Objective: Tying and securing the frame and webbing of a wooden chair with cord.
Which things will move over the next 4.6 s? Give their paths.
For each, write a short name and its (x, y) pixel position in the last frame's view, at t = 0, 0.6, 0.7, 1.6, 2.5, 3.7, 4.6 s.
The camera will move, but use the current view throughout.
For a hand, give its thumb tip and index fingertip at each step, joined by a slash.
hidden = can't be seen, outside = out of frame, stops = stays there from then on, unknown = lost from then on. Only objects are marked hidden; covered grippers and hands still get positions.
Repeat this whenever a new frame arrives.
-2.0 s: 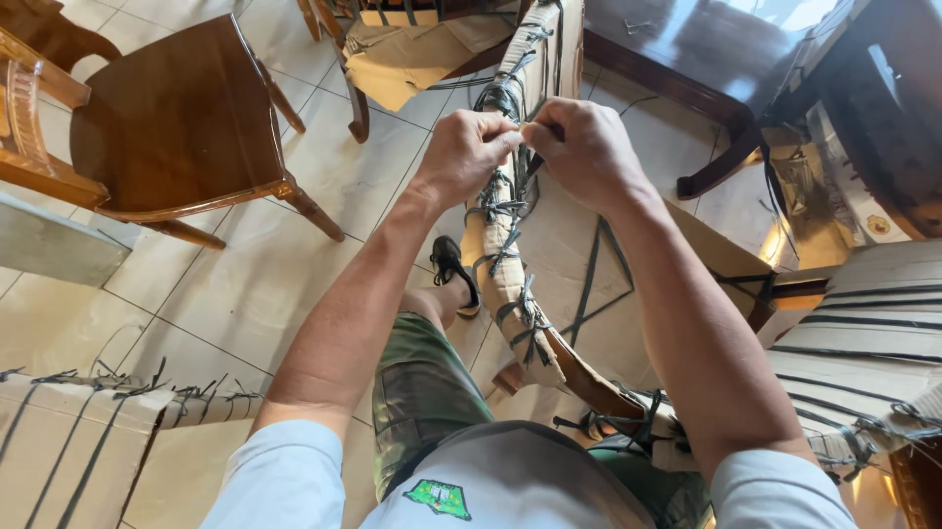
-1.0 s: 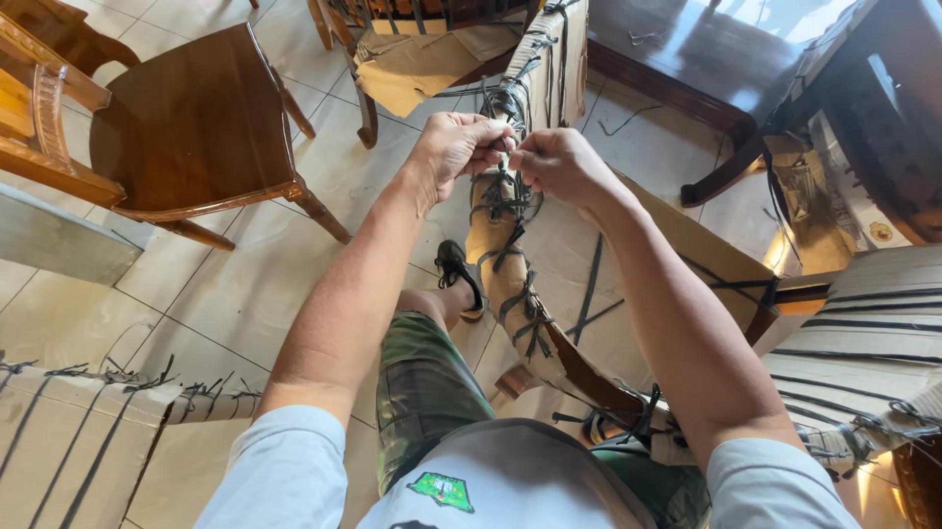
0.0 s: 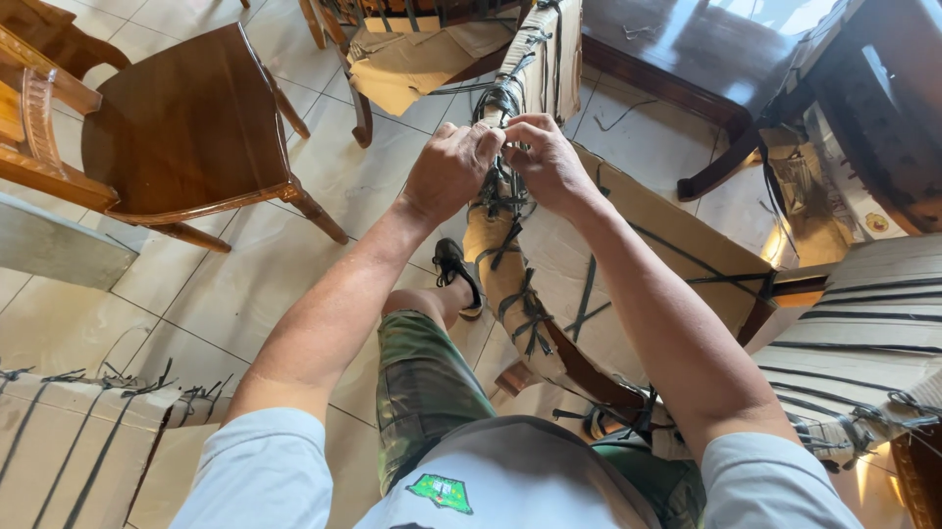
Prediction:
left hand: (495, 137)/(490, 140) (487, 132)/(484, 131) (490, 134)/(485, 135) (490, 136)/(482, 137) (458, 119)/(452, 148) (483, 149)/(475, 143) (474, 167)/(475, 179)
right hand: (506, 155)/(495, 143) (516, 152)/(503, 140) (514, 146)/(500, 117) (508, 136)/(505, 134) (520, 146)/(519, 162) stops

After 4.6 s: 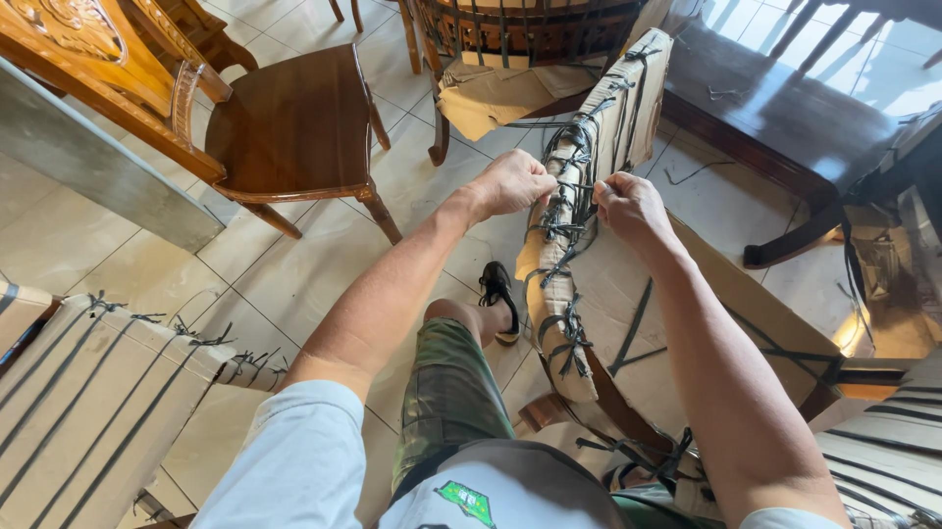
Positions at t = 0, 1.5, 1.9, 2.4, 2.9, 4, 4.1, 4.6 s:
black cord strand: (574, 187) (575, 186) (574, 186) (575, 184) (578, 180) (560, 181) stops
left hand: (548, 194)/(546, 206) (576, 156)/(578, 160) (569, 159)/(573, 158) (564, 201)/(579, 182) (569, 191)/(577, 185) (563, 176)/(564, 173) (560, 174)/(561, 174) (551, 173)/(546, 168)
right hand: (599, 185)/(592, 200) (588, 187)/(584, 200) (585, 181)/(583, 196) (582, 180)/(580, 193) (590, 165)/(588, 160) (569, 191)/(566, 183) (568, 188)/(566, 183) (565, 181)/(562, 187)

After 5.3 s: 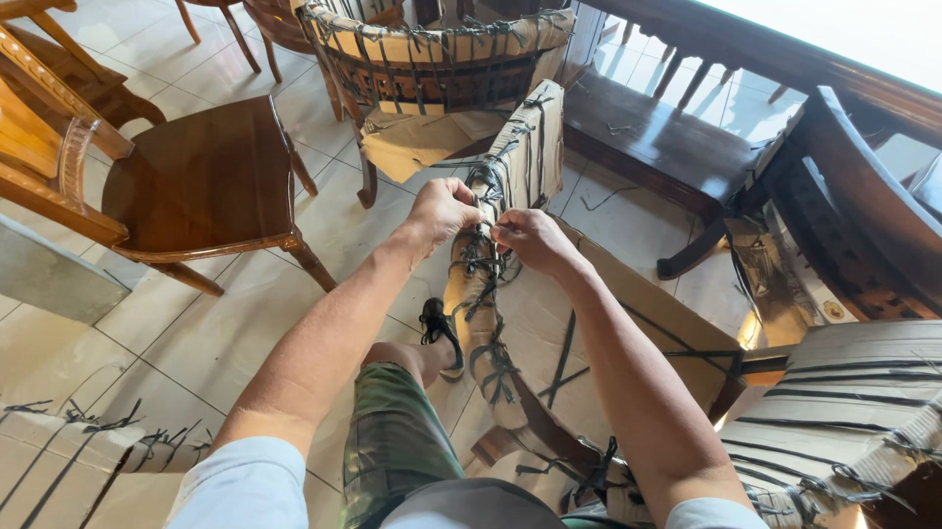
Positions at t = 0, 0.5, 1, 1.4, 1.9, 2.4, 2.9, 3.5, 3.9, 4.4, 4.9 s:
left hand: (482, 220)/(478, 206) (477, 219)/(468, 196) (485, 216)/(480, 209) (480, 226)/(480, 211) (482, 202)/(488, 201) (489, 210)/(492, 203) (491, 215)/(489, 218) (476, 216)/(476, 211) (444, 225)/(438, 206) (430, 411)/(417, 370) (426, 371)/(392, 338)
right hand: (498, 236)/(493, 239) (493, 240)/(490, 242) (494, 240)/(491, 241) (493, 243)/(490, 243) (508, 224)/(501, 238) (494, 218)/(485, 209) (499, 228)/(488, 215) (504, 229)/(502, 221) (501, 231)/(499, 225) (522, 208)/(516, 197) (532, 280)/(528, 272)

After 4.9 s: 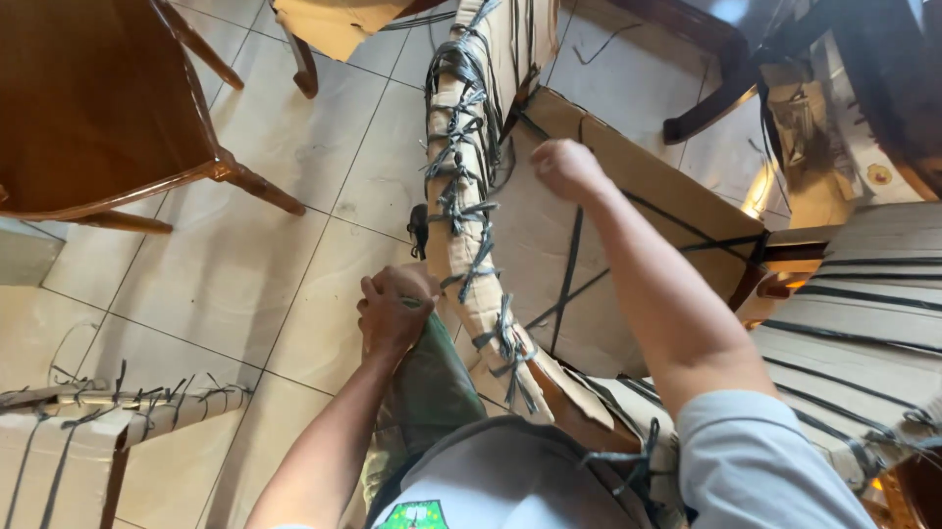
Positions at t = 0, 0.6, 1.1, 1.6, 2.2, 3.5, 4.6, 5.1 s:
bundle of black cords: (459, 65) (488, 99) (659, 80) (909, 122) (841, 147) (869, 120) (730, 184) (754, 207)
left hand: (432, 299)/(385, 266) (432, 283)/(390, 256) (417, 278)/(378, 258) (663, 139)/(706, 13) (669, 162)/(661, 173) (736, 127)/(680, 158) (722, 180)/(728, 176) (727, 99)/(708, 146)
right hand: (538, 172)/(532, 161) (530, 198)/(530, 190) (798, 134)/(780, 151) (941, 116)/(895, 129) outside (890, 123)/(849, 139) (711, 180)/(692, 175) (833, 126)/(802, 147)

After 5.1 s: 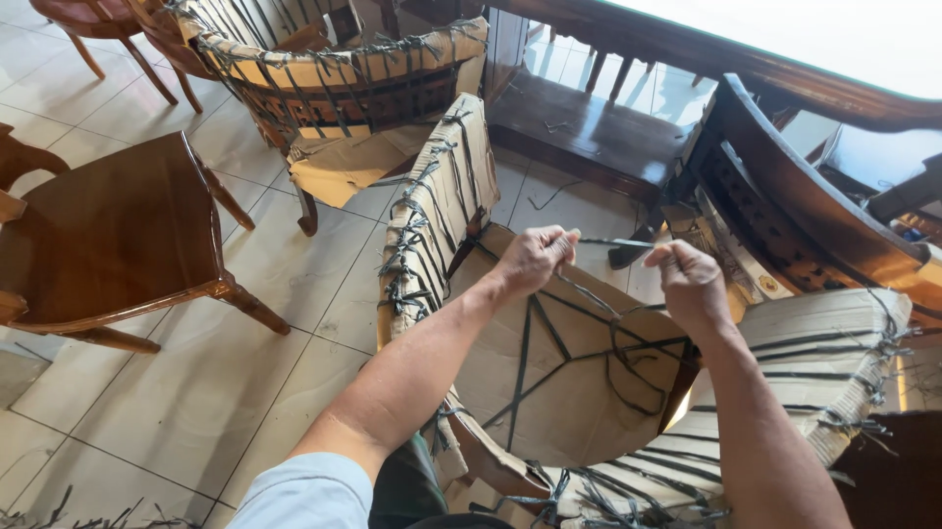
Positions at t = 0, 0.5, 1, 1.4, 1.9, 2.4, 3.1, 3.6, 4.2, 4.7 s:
bundle of black cords: (606, 306) (607, 315) (589, 349) (546, 391) stops
black cord strand: (612, 242) (604, 223) (601, 214) (601, 212) (561, 264) (596, 268) (607, 271) (615, 273) (603, 267) (602, 298)
left hand: (577, 231)/(574, 263) (528, 193)/(534, 218) (480, 174)/(501, 198) (486, 173)/(504, 200) (566, 229)/(557, 258) (589, 276)/(592, 262) (601, 272)/(596, 273) (606, 277)/(595, 286) (599, 267)/(591, 280) (546, 315)/(543, 316)
right hand: (662, 249)/(645, 264) (683, 237)/(674, 251) (718, 228)/(697, 252) (726, 227)/(702, 248) (607, 283)/(600, 257) (595, 273)/(600, 278) (691, 282)/(675, 288) (641, 287)/(626, 291) (689, 301)/(676, 309) (746, 312)/(729, 314)

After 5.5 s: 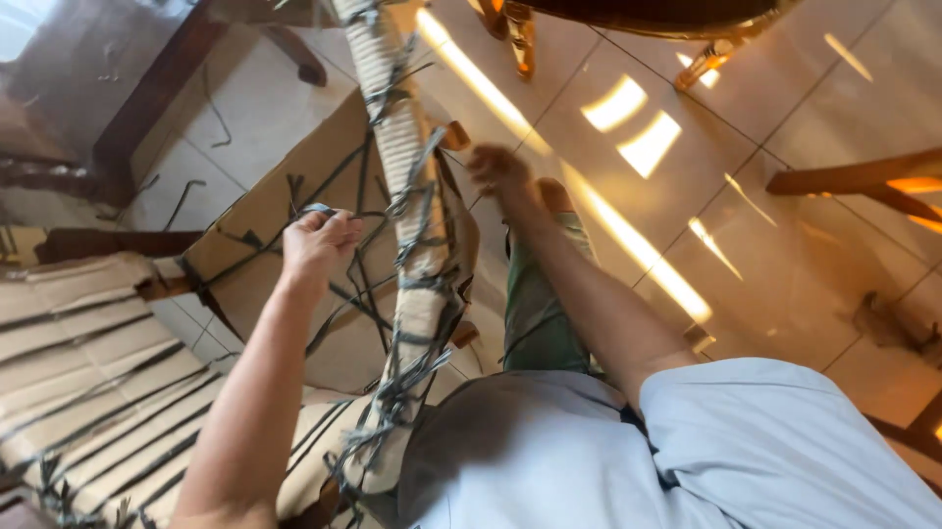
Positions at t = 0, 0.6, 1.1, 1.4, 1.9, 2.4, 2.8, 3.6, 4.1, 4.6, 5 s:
black cord strand: (368, 215) (393, 199) (506, 164) (492, 146) (464, 127) (414, 97) (417, 92) (451, 106) (441, 83) (432, 96) (441, 96)
left hand: (340, 214)/(342, 219) (373, 177)/(381, 184) (298, 90)/(316, 98) (337, 76)/(356, 88) (397, 84)/(412, 88) (443, 117)/(448, 136) (431, 84)/(448, 127) (442, 109)/(440, 95) (421, 100)/(426, 85) (418, 103)/(414, 118) (423, 115)/(416, 117)
right hand: (487, 165)/(479, 146) (468, 197)/(465, 205) (563, 138)/(565, 157) (541, 95)/(543, 121) (492, 67)/(492, 88) (371, 65)/(391, 78) (419, 93)/(399, 83) (463, 107)/(470, 104) (458, 69)/(448, 74) (439, 92)/(447, 96) (450, 78)/(474, 82)

